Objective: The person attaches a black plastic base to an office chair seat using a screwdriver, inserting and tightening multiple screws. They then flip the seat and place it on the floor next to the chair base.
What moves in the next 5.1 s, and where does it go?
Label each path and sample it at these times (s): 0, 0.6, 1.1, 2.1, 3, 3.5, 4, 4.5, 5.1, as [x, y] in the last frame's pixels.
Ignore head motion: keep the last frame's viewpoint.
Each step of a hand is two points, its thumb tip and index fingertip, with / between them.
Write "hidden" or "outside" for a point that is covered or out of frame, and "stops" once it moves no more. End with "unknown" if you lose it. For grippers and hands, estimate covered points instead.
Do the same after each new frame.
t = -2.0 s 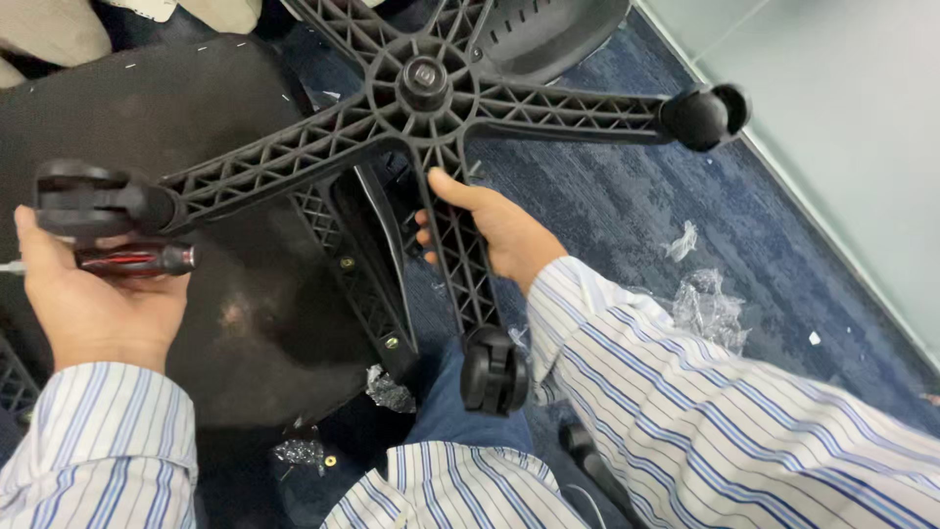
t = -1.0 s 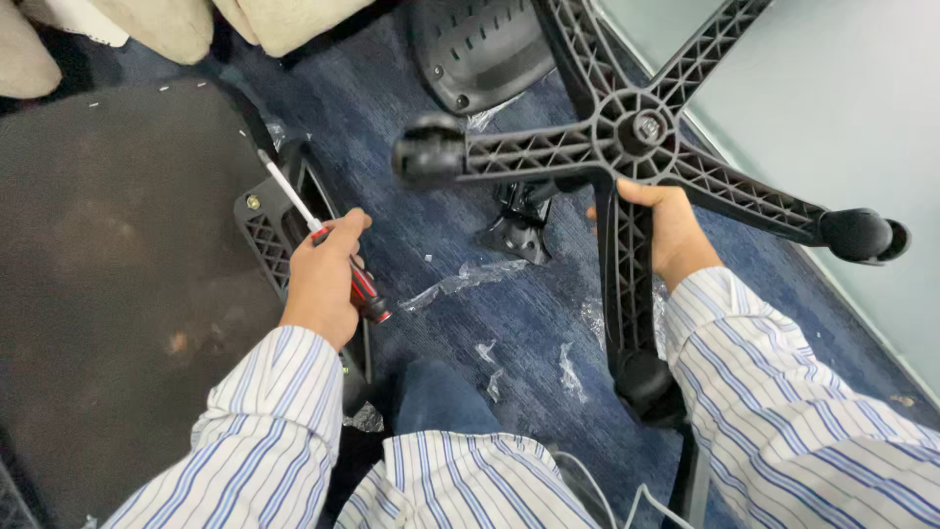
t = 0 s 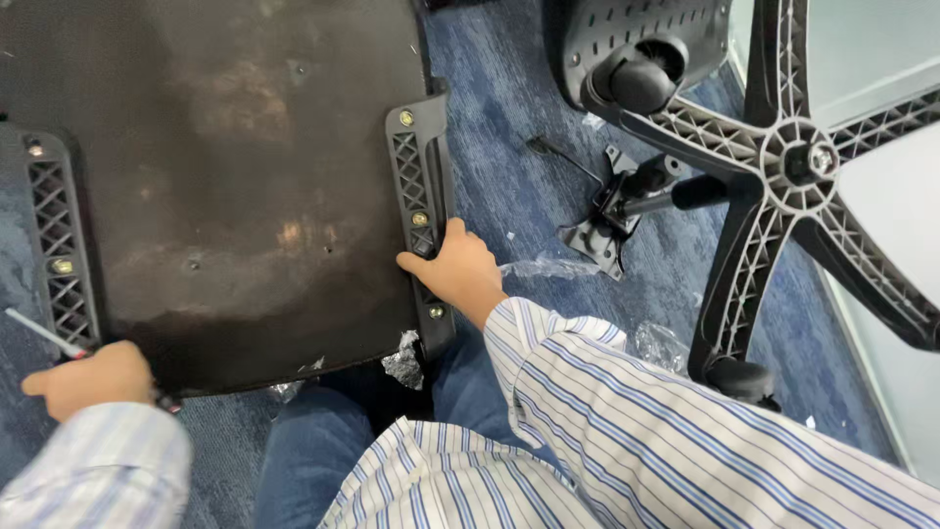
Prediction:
red and black screwdriver: [81, 354] [194, 368] [205, 378] [172, 469] [169, 456] [171, 456] [180, 445] [143, 427] [182, 418]
black chair seat with armrests: [242, 176] [314, 205] [321, 203] [357, 287] stops
handful of metal screws: hidden hidden hidden [299, 404] hidden hidden [347, 387] [289, 375] [251, 401]
left hand: [113, 361]/[62, 383] [234, 383]/[226, 362] [247, 366]/[232, 353] [218, 450]/[216, 430] [198, 433]/[196, 428] [202, 433]/[197, 432] [212, 427]/[206, 423] [168, 433]/[157, 416] [205, 417]/[202, 412]
right hand: [403, 264]/[453, 234] [485, 226]/[529, 192] [486, 180]/[503, 163] [276, 370]/[276, 381] [372, 353]/[375, 343] [374, 434]/[378, 409] [323, 378]/[330, 382] [273, 394]/[278, 387] [232, 372]/[229, 386]

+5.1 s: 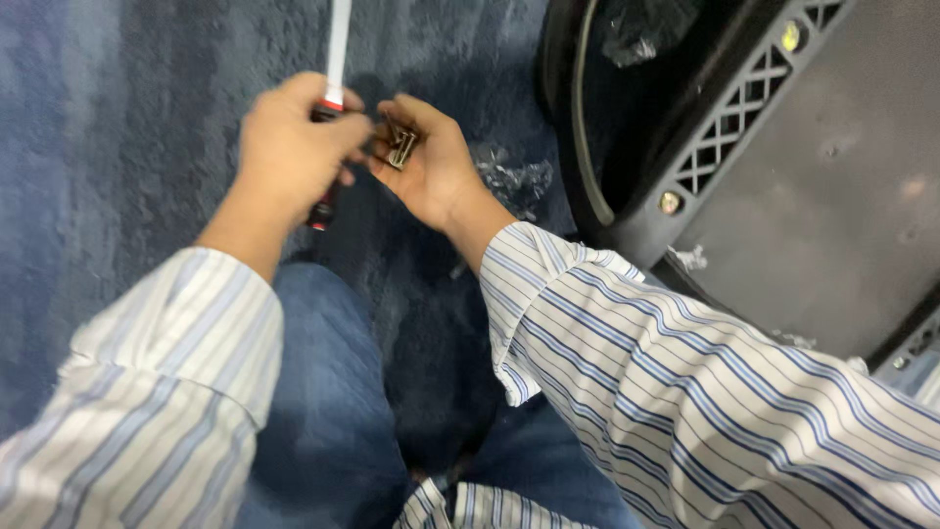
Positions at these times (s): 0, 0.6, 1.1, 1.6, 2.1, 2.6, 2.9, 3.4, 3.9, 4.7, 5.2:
red and black screwdriver: [332, 106] [300, 113] [291, 118] [174, 53] [204, 39] [248, 40] [240, 44] [100, 113] [305, 264] [690, 405] [791, 429]
handful of metal screws: [399, 147] [430, 78] [460, 13] outside outside outside outside [112, 95] [372, 272] [758, 472] [788, 470]
left hand: [358, 127]/[352, 117] [328, 129]/[290, 111] [317, 142]/[276, 118] [248, 71]/[197, 62] [285, 49]/[250, 69] [307, 53]/[277, 61] [292, 57]/[266, 66] [176, 119]/[176, 137] [353, 253]/[341, 260] [737, 397]/[727, 395] [834, 429]/[822, 413]
right hand: [405, 99]/[389, 112] [409, 24]/[440, 56] outside outside outside outside outside [73, 39]/[45, 49] [338, 222]/[314, 206] [798, 439]/[786, 450] [849, 440]/[818, 445]

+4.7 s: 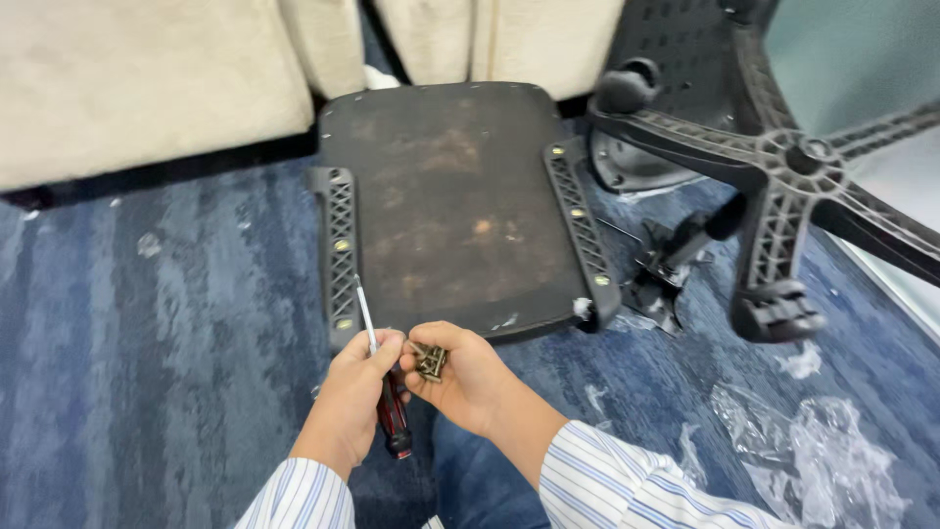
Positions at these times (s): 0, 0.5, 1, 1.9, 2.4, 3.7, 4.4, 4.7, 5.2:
black five-arm chair base with casters: [802, 162] [802, 162] [802, 162] [802, 162] [802, 162] [802, 162] [802, 162] [802, 162] [744, 199]
red and black screwdriver: [378, 360] [441, 330] [483, 339] [549, 290] [843, 284] outside outside [819, 169] [678, 157]
handful of metal screws: [430, 361] [495, 355] [555, 357] [626, 283] outside outside hidden hidden hidden
left hand: [393, 338]/[404, 343] [463, 313]/[466, 312] [506, 327]/[507, 327] [570, 272]/[567, 269] [911, 294]/[880, 285] outside outside [871, 171]/[831, 155] [710, 160]/[700, 148]
right hand: [419, 329]/[417, 337] [496, 313]/[479, 328] [561, 312]/[547, 329] [629, 230]/[603, 247] outside outside outside outside/[936, 125] [798, 162]/[782, 176]

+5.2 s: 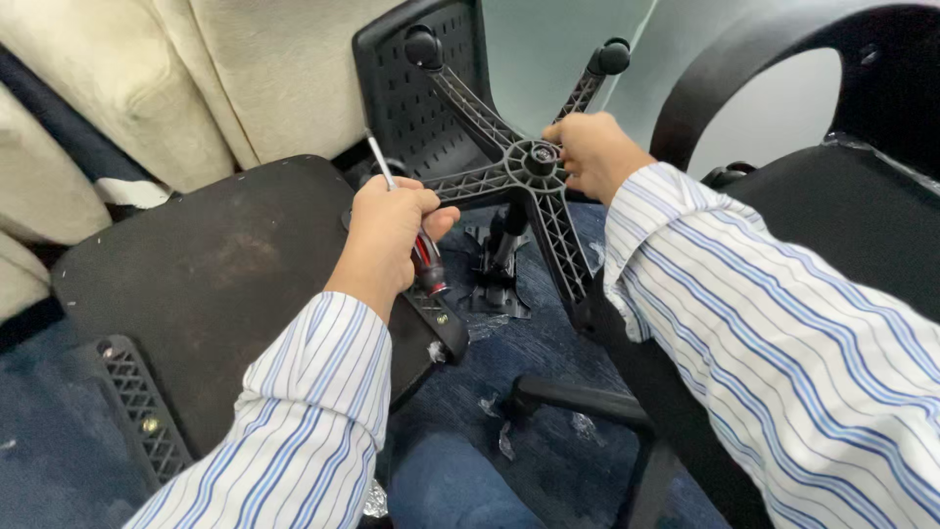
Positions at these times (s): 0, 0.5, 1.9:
black five-arm chair base with casters: [538, 163] [532, 169] [532, 121]
red and black screwdriver: [401, 206] [459, 164] [420, 164]
left hand: [433, 197]/[421, 183] [459, 216]/[444, 179] [404, 216]/[384, 193]
right hand: [548, 126]/[549, 138] [515, 217]/[541, 228] [524, 206]/[533, 191]

